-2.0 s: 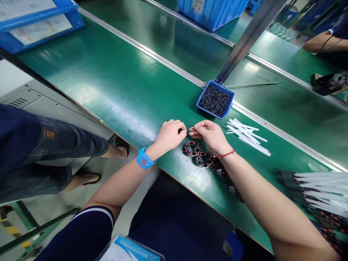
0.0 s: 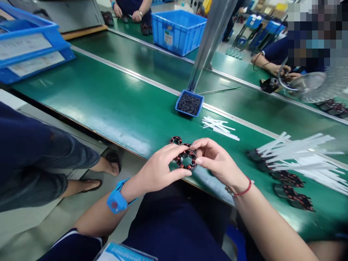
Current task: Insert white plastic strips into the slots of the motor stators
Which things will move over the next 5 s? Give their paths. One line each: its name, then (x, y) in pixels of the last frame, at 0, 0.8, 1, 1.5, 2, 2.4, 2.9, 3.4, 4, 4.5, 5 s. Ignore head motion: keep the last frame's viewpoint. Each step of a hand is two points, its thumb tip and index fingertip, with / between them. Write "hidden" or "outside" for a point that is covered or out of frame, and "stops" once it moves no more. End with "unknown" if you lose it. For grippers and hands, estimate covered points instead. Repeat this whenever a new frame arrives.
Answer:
copper-wound motor stator: hidden (225, 169) (225, 167) (225, 178) (210, 172) (210, 172) (213, 174) (213, 171) (213, 170) (210, 171) (209, 173)
copper-wound motor stator: (186, 159) (200, 164) (202, 152) stops
white plastic strip: hidden hidden hidden hidden (227, 183) (219, 179) (223, 180) hidden hidden (232, 184) (231, 186)
white plastic strip: hidden hidden hidden hidden (223, 139) (223, 139) (223, 139) (223, 139) (223, 139) (222, 139) (228, 161)
left hand: (190, 171)/(191, 150) (205, 172)/(205, 160) (209, 162)/(215, 153) (224, 186)/(224, 183) (208, 177)/(207, 174) (209, 177)/(208, 170) (206, 175)/(210, 176) (208, 172)/(211, 174) (212, 174)/(211, 174) (208, 176)/(207, 177) (206, 178)/(205, 176)
right hand: (196, 160)/(194, 149) (229, 179)/(227, 161) (230, 173)/(227, 156) (218, 125)/(215, 126) (234, 189)/(225, 186) (222, 181)/(214, 179) (218, 181)/(213, 180) (218, 176)/(213, 177) (216, 178)/(217, 183) (227, 150)/(226, 145) (238, 163)/(233, 161)

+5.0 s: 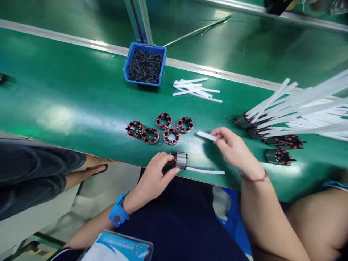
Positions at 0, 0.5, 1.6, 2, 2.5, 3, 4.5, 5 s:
white plastic strip: (206, 171) hidden hidden hidden hidden hidden (202, 180) hidden
white plastic strip: (209, 136) (195, 167) (193, 169) (194, 172) (193, 171) (191, 169) (202, 174) (189, 172)
white plastic strip: hidden hidden hidden hidden hidden hidden (184, 93) (197, 166)
left hand: (176, 167)/(175, 164) (175, 169)/(178, 159) (168, 169)/(174, 169) (168, 168)/(173, 171) (170, 169)/(176, 170) (175, 167)/(174, 162) stops
right hand: (217, 140)/(211, 137) (192, 166)/(187, 169) (183, 171)/(180, 170) (181, 174)/(178, 172) (182, 170)/(178, 169) (182, 168)/(183, 164) (188, 93)/(186, 94) (198, 167)/(194, 169)

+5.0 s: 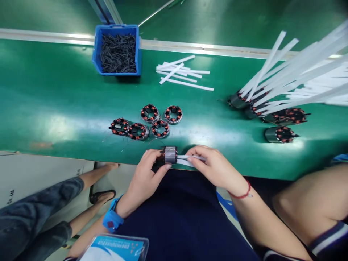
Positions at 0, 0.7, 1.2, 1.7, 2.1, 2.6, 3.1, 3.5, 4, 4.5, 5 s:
copper-wound motor stator: (170, 154) (170, 157) (170, 154) (171, 156) (168, 157) (169, 161) stops
white plastic strip: (190, 157) (183, 162) (184, 162) (182, 166) (189, 168) (189, 173) hidden hidden hidden hidden hidden
white plastic strip: (190, 85) (190, 85) (190, 85) (190, 85) (190, 85) (194, 127) (180, 162) (182, 166) (180, 167) (194, 169) (202, 170)
left hand: (167, 163)/(166, 157) (162, 163)/(165, 164) (169, 163)/(165, 160) (171, 164)/(169, 163) (165, 164)/(166, 165) (162, 169)/(165, 164) (160, 169)/(164, 162) (159, 167)/(163, 169) (165, 170)/(162, 166) (167, 169)/(166, 165) (162, 172)/(165, 170)
right hand: (191, 158)/(187, 160) (173, 164)/(172, 163) (177, 163)/(178, 166) (186, 169)/(186, 174) (189, 104)/(189, 98) (206, 130)/(195, 128) (185, 163)/(177, 165) (173, 169)/(175, 170) (175, 166)/(172, 166) (185, 152)/(177, 140) (185, 86)/(184, 87)

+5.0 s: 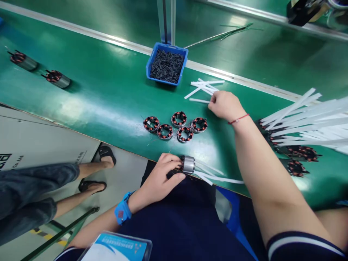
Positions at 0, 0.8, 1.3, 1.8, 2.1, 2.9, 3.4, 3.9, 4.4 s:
copper-wound motor stator: (188, 165) (196, 164) (186, 165) (188, 163) (189, 163) (181, 158) (188, 156) (196, 159) (183, 160)
white plastic strip: (202, 102) (196, 173) (199, 176) (201, 175) (199, 175) (214, 174) (215, 171) hidden hidden
white plastic strip: hidden hidden hidden hidden hidden (194, 90) (207, 135) (195, 165) (195, 165)
left hand: (181, 172)/(184, 172) (179, 173)/(185, 164) (178, 170)/(183, 172) (185, 174)/(185, 168) (186, 171)/(187, 169) (183, 166)/(184, 165) (182, 164)/(181, 164) (180, 168)/(182, 164) (177, 166)/(180, 168)
right hand: (213, 103)/(211, 103) (200, 175)/(193, 174) (192, 178)/(191, 180) (194, 175)/(195, 179) (199, 177)/(190, 173) (208, 101)/(204, 95) (214, 136)/(207, 135) (197, 165)/(191, 166) (194, 165)/(193, 171)

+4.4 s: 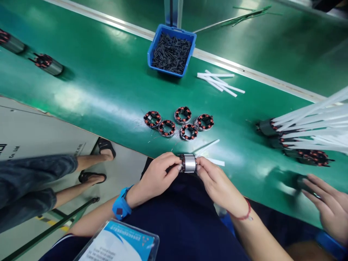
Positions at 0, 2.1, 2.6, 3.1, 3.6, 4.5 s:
copper-wound motor stator: (188, 164) (271, 147) stops
copper-wound motor stator: (189, 132) (189, 131) (199, 159) (195, 153) (187, 153) (187, 157)
white plastic strip: hidden hidden (213, 80) (222, 101) (206, 159) (204, 167)
left hand: (179, 166)/(182, 168) (190, 147)/(193, 136) (198, 168)/(198, 164) (191, 159)/(193, 157) (184, 160)/(184, 155) (179, 161)/(183, 166)
right hand: (198, 166)/(195, 172) (266, 160)/(307, 155) (218, 88)/(217, 80) (225, 114)/(223, 113) (216, 165)/(207, 158) (194, 165)/(194, 167)

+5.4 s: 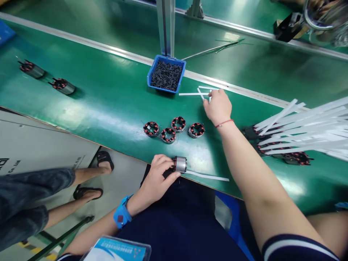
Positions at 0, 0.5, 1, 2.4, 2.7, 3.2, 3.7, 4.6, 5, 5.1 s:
copper-wound motor stator: (179, 165) (186, 163) (183, 163) (184, 170) (183, 166) (182, 162) (182, 162) (179, 169) (181, 170) (182, 170)
white plastic strip: (207, 176) (210, 178) (198, 174) hidden hidden hidden (196, 184) (199, 180) (195, 182) (193, 181)
white plastic strip: (210, 98) (209, 149) (202, 169) (197, 178) (196, 175) (189, 172) (194, 174) (203, 175) hidden hidden
white plastic strip: (202, 95) (202, 95) (202, 95) (202, 95) (202, 95) (202, 95) (202, 95) (202, 161) (197, 173) (195, 173)
left hand: (178, 172)/(177, 171) (181, 169)/(182, 167) (179, 169)/(177, 166) (175, 169)/(177, 174) (175, 171)/(178, 174) (178, 167)/(178, 164) (180, 168)/(179, 166) (177, 176)/(174, 160) (179, 178)/(177, 168) (176, 178)/(177, 168)
right hand: (206, 100)/(208, 96) (221, 151)/(214, 149) (205, 170)/(199, 166) (189, 177)/(189, 178) (188, 174)/(187, 176) (187, 172)/(183, 173) (200, 177)/(190, 164) (210, 162)/(205, 162) (193, 172)/(190, 174) (190, 173)/(188, 176)

